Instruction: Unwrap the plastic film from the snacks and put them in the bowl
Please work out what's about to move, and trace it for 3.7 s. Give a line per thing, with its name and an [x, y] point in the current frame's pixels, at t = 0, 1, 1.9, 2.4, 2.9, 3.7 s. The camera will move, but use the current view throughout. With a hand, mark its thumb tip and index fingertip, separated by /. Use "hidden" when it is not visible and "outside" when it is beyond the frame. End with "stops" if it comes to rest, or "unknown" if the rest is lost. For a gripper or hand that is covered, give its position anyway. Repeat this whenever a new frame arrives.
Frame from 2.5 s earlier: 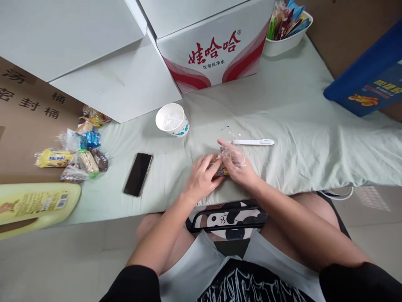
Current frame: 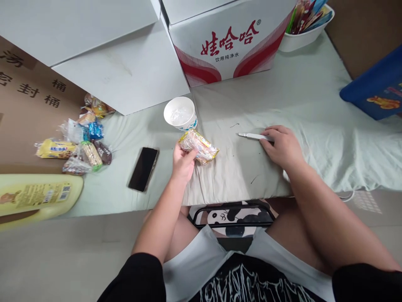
bunch of yellow snack bars: [199, 146] [194, 144] [217, 165] [224, 159] [223, 160] [203, 166]
clear plastic film: [199, 146] [195, 144] [217, 165] [221, 160] [217, 160] [215, 148]
white utility knife: [259, 137] [220, 155] [255, 139] stops
left hand: [198, 149]/[188, 140] [194, 145]/[183, 138] [211, 163]/[205, 145] [191, 154]/[190, 147] [201, 153]/[201, 158] [149, 145]/[152, 153]
right hand: [261, 138]/[259, 135] [222, 159]/[220, 164] [227, 170]/[217, 154] [272, 145]/[263, 140] [235, 156]/[229, 145] [191, 159]/[181, 162]

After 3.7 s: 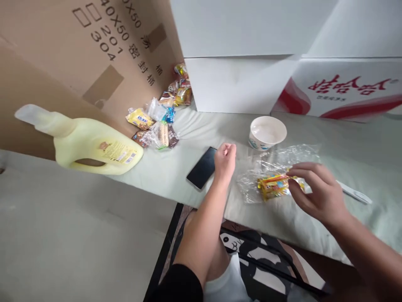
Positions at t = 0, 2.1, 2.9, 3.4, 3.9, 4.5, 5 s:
bunch of yellow snack bars: [276, 186] [276, 186] [276, 186] [284, 182] [271, 180] [285, 183] [285, 185]
pink translucent bowl: hidden [159, 80] [289, 121] outside outside stops
left hand: [234, 145]/[233, 154] [212, 154]/[214, 163] [208, 147]/[211, 158] [275, 184]/[272, 178] [268, 188]/[272, 176] [275, 184]/[280, 179] [290, 218]/[288, 215]
right hand: [289, 179]/[284, 178] [155, 73]/[155, 74] unknown

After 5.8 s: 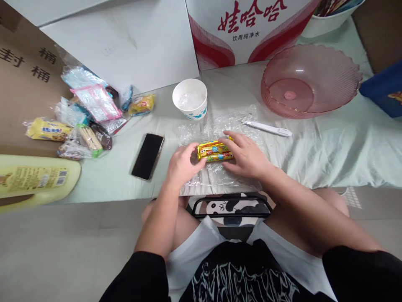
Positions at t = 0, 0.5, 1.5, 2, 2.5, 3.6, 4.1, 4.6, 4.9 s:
bunch of yellow snack bars: [215, 151] [221, 156] [309, 64] [283, 96] [283, 100] [255, 97] stops
clear plastic film: [217, 153] [222, 154] [228, 156] [226, 156] [228, 156] [233, 155] [222, 155] [224, 149] [221, 146]
left hand: [202, 159]/[199, 146] [207, 164]/[204, 141] [204, 166]/[206, 147] [203, 166]/[207, 148] [204, 165]/[206, 148] [203, 168]/[206, 149] [206, 185]/[208, 165] [194, 169]/[189, 167] [185, 162]/[173, 162]
right hand: [224, 160]/[218, 141] [229, 161]/[223, 148] [294, 90]/[306, 75] [283, 98]/[291, 97] [268, 95]/[282, 98] [274, 138]/[267, 132] [249, 182]/[229, 177] [254, 168]/[257, 166] [261, 156]/[263, 158]

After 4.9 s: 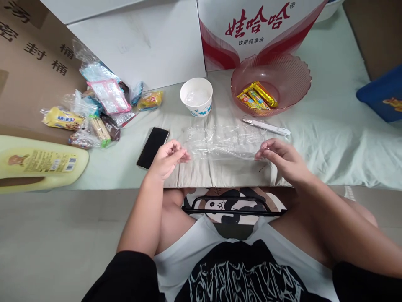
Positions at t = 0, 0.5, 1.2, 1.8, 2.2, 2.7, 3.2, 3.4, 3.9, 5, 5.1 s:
clear plastic film: [223, 141] [223, 151] [228, 150] [229, 165] [231, 160] [233, 158] [235, 157] [227, 153] [227, 146] [228, 142] [235, 137]
left hand: [188, 152]/[177, 153] [191, 143]/[184, 143] [195, 144]/[192, 138] [204, 146]/[210, 136] [214, 146]/[204, 125] [223, 145]/[222, 140] [210, 137]/[213, 138] [213, 138]/[208, 128] [218, 143]/[217, 135] [214, 139]/[205, 126] [207, 132]/[196, 127]
right hand: [260, 150]/[261, 153] [258, 146]/[257, 151] [260, 143]/[270, 130] [244, 166]/[242, 146] [243, 151]/[246, 153] [243, 142]/[242, 147] [257, 130]/[249, 125] [240, 144]/[248, 125] [235, 144]/[239, 146] [241, 140]/[248, 127] [246, 136]/[251, 134]

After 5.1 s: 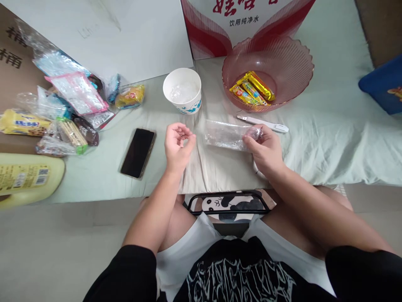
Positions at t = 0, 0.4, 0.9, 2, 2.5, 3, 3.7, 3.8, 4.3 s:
clear plastic film: [229, 136] [212, 142] [224, 160] [213, 147] [185, 79] [185, 88] stops
bunch of blue and yellow snack packets: [129, 96] [129, 96] [129, 96] [129, 96] [129, 96] [129, 96] [133, 101] [131, 98] [185, 127]
clear plastic film: [129, 96] [129, 96] [129, 96] [129, 96] [129, 96] [130, 98] [130, 100] [128, 97] [187, 126]
left hand: [197, 135]/[185, 129] [213, 144]/[210, 146] [222, 154]/[221, 154] [209, 148]/[202, 148] [179, 93]/[178, 89] [195, 51]/[187, 51] [151, 111]/[139, 96] [150, 106]/[134, 97] [152, 114]/[179, 114]
right hand: [242, 137]/[247, 135] [221, 173]/[221, 161] [226, 155]/[226, 151] [225, 156]/[227, 156] [230, 149]/[227, 151] [230, 147]/[225, 149] [228, 154]/[226, 156] [229, 154]/[226, 156] [246, 144]/[241, 145]

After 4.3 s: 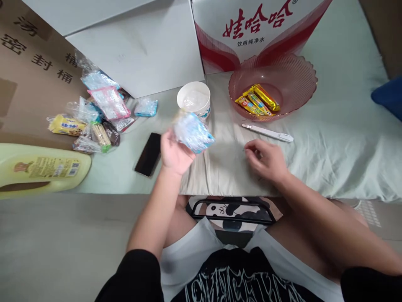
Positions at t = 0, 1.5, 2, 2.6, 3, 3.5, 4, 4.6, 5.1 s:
white utility knife: [268, 133] [230, 152] [256, 136] [261, 136] stops
bunch of blue and yellow snack packets: [193, 133] [202, 133] [208, 137] [224, 156] [224, 145] [225, 145] [223, 152] [221, 152] [226, 152]
clear plastic film: [193, 133] [201, 131] [207, 136] [216, 153] [226, 144] [222, 145] [219, 166] [216, 176] [213, 171]
left hand: [165, 121]/[188, 121] [199, 134]/[198, 122] [198, 140]/[194, 130] [205, 147]/[204, 137] [192, 144]/[193, 142] [185, 153]/[188, 156] [192, 158]/[187, 147] [199, 140]/[197, 149] [194, 134]/[197, 143]
right hand: [248, 151]/[245, 151] [234, 158]/[230, 163] [263, 140]/[259, 136] [235, 159]/[230, 151] [274, 145]/[268, 144] [263, 150]/[257, 151] [251, 159]/[245, 157] [224, 163]/[222, 156] [231, 159]/[223, 144]

